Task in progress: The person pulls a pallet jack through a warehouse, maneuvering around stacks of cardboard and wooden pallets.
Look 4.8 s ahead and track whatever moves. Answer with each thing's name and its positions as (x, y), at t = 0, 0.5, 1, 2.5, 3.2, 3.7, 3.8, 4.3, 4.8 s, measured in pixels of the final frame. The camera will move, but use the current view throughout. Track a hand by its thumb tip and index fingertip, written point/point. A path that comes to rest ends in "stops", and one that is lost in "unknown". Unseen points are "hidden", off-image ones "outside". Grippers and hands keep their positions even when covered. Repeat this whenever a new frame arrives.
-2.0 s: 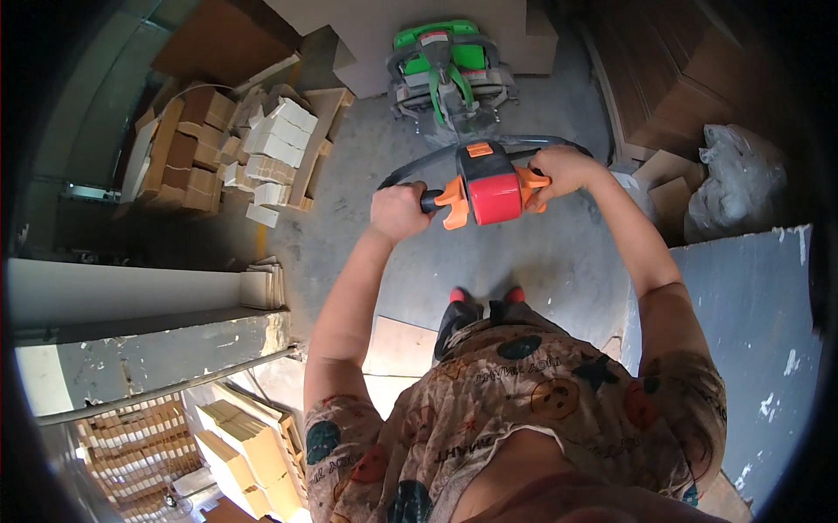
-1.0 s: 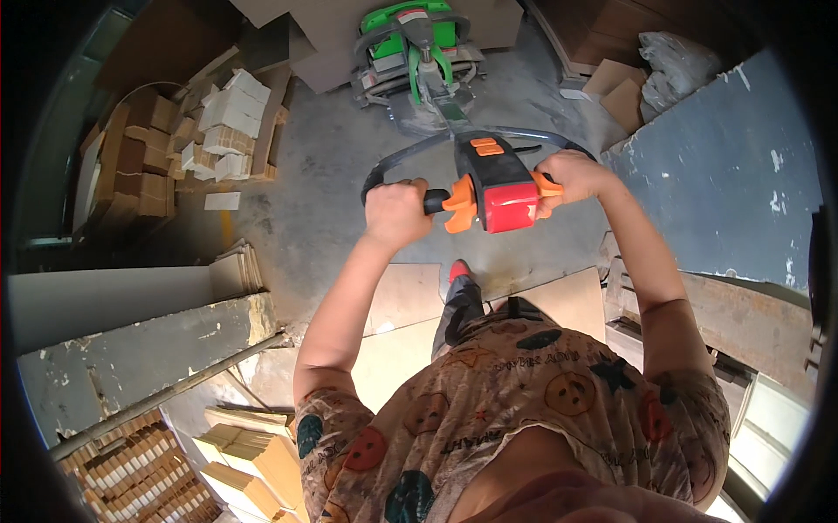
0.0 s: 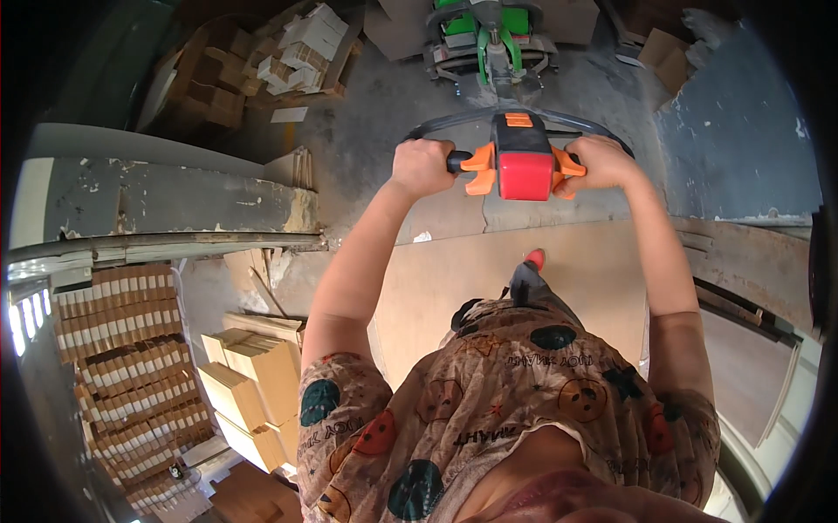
green electric pallet jack: (494, 52) (505, 70) (504, 105) (483, 150) (488, 177) (496, 157) (498, 176) (496, 191) (493, 183)
tall stack of flat cardboard sheets: (409, 18) (429, 9) outside (403, 82) (472, 62) (474, 5) (484, 14) (470, 38) (468, 47)
left hand: (453, 168)/(447, 161) (491, 195)/(485, 189) (460, 234)/(457, 230) (465, 269)/(461, 264) (416, 284)/(412, 280) (413, 292)/(402, 284) (417, 294)/(406, 287) (442, 298)/(434, 294) (436, 299)/(425, 292)
right hand: (566, 194)/(580, 168) (602, 233)/(608, 206) (563, 274)/(582, 245) (577, 302)/(588, 275) (514, 325)/(536, 293) unknown

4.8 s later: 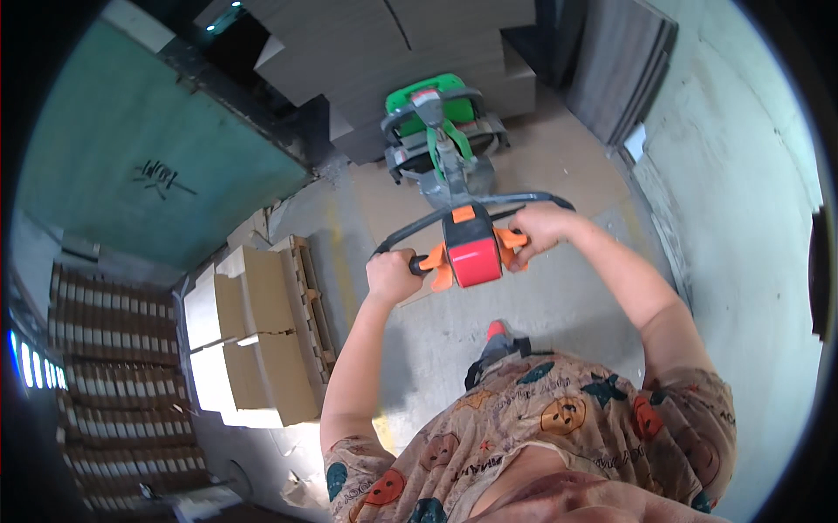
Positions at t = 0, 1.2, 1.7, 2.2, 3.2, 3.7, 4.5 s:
green electric pallet jack: (443, 139) (455, 144) (446, 156) (438, 146) (452, 156) (442, 159) (414, 176)
tall stack of flat cardboard sheets: (399, 46) (399, 5) (399, 30) (403, 53) (400, 86) stops
left hand: (423, 270)/(411, 266) (446, 272)/(434, 268) (441, 280)/(426, 276) (418, 270)/(409, 268) (431, 290)/(417, 282) (425, 275)/(416, 270) (410, 285)/(408, 279)
right hand: (516, 273)/(526, 242) (539, 274)/(549, 244) (536, 279)/(545, 247) (510, 270)/(519, 243) (525, 288)/(532, 259) (521, 274)/(527, 251) (511, 276)/(512, 254)

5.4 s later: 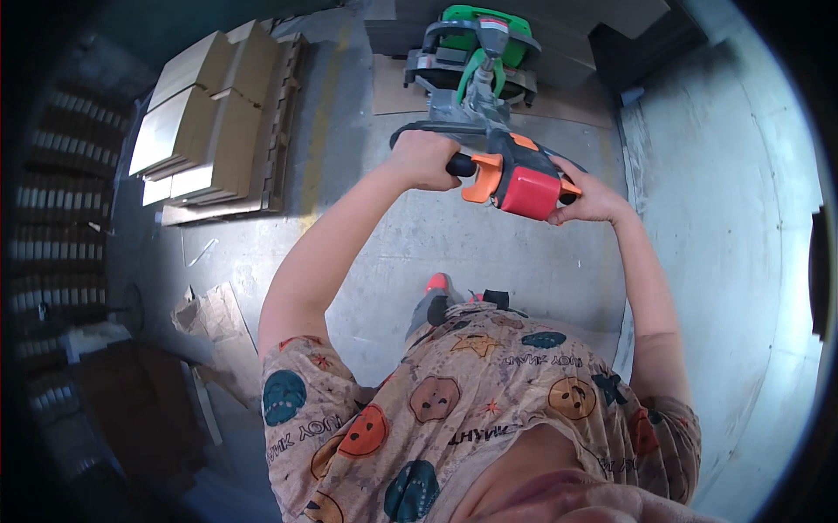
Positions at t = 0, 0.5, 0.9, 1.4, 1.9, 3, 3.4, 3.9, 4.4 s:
green electric pallet jack: (481, 71) (535, 61) (545, 60) (552, 64) (523, 64) (509, 50) (522, 68) (529, 64) (540, 65)
left hand: (451, 184)/(444, 168) (473, 178)/(460, 166) (478, 181)/(463, 166) (450, 168)/(440, 152) (461, 195)/(434, 162) (440, 203)/(413, 167) (462, 214)/(425, 179) (474, 194)/(440, 162) (468, 198)/(433, 166)
right hand: (553, 223)/(549, 162) (578, 222)/(556, 141) (583, 226)/(557, 145) (555, 212)/(553, 165) (547, 226)/(563, 202) (535, 226)/(552, 205) (542, 237)/(551, 202) (558, 188)/(548, 139) (537, 142)/(519, 139)

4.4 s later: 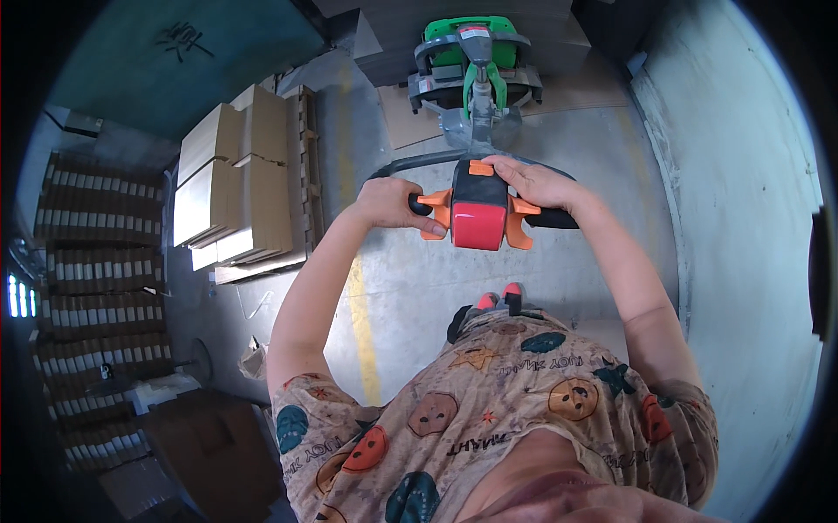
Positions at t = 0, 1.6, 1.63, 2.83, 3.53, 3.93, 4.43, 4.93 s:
green electric pallet jack: (478, 81) (414, 107) (421, 101) (511, 72) (516, 72) (516, 76) (505, 85) (479, 103)
left hand: (443, 237)/(412, 211) (468, 227)/(435, 246) (464, 222)/(434, 241) (495, 205)/(472, 216) (500, 247)/(463, 212) (504, 256)/(463, 218) (519, 264)/(474, 232) (500, 259)/(456, 233)
right hand: (495, 163)/(488, 161) (562, 230)/(581, 242) (558, 225)/(578, 238) (577, 210)/(591, 203) (567, 170)/(564, 165) (567, 160)/(576, 180) (569, 170)/(583, 185) (564, 177)/(572, 187)

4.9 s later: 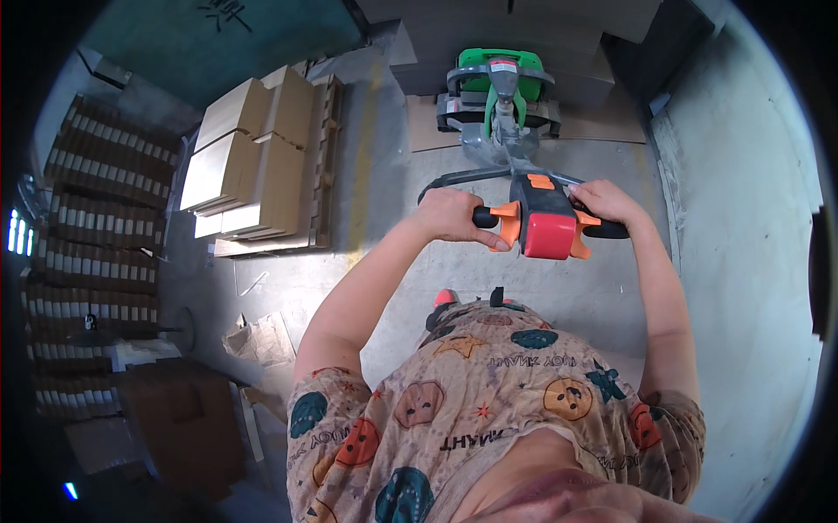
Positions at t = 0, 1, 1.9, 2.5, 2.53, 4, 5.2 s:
green electric pallet jack: (501, 110) (578, 91) (540, 72) (534, 78) (531, 81) (527, 89) (545, 187)
left hand: (502, 252)/(464, 225) (519, 205)/(493, 185) (508, 263)/(468, 241) (502, 270)/(471, 246) (502, 274)/(468, 249) (518, 230)/(495, 215) (570, 265)/(534, 244)
right hand: (571, 187)/(577, 200) (600, 217)/(607, 196) (588, 281)/(604, 254) (592, 285)/(598, 267) (586, 290)/(596, 270) (604, 223)/(604, 213) (629, 236)/(621, 225)

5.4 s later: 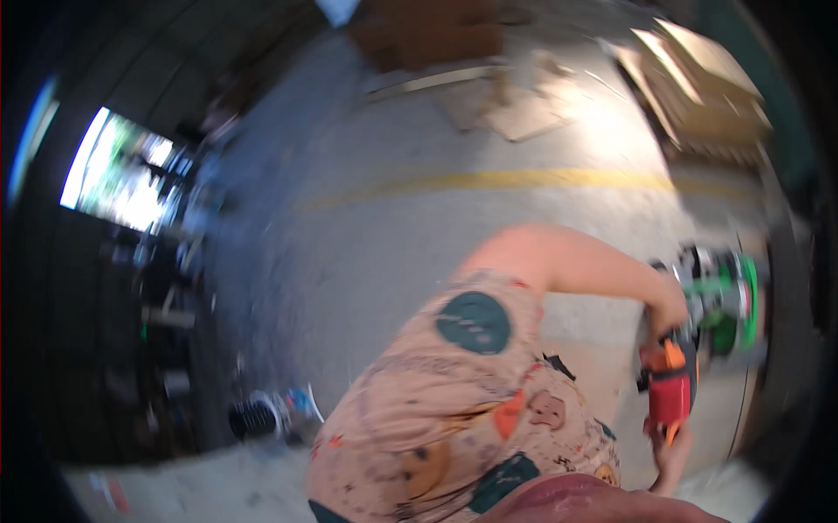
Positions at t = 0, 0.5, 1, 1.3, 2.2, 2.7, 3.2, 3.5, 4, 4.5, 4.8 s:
green electric pallet jack: (710, 306) (720, 269) (723, 269) (726, 255) (745, 275) (757, 278) (757, 282) (758, 267) (746, 254) (746, 259) (744, 249)
left hand: (636, 358)/(649, 326) (602, 278)/(592, 268) (642, 340)/(594, 333) (613, 292)/(586, 280) (675, 221)/(670, 197) (662, 250)/(655, 220) (637, 269)/(626, 243) (657, 306)/(648, 278) (640, 287)/(629, 259) (629, 272)/(619, 247) (630, 268)/(626, 240)
right hand: (648, 423)/(659, 416) (629, 377)/(640, 398) (687, 405)/(685, 427) (658, 366)/(658, 394) (668, 288)/(654, 323) (656, 328)/(651, 358) (628, 357)/(624, 382) (649, 391)/(649, 415) (643, 365)/(643, 390) (634, 352)/(636, 377) (637, 345)/(648, 368)

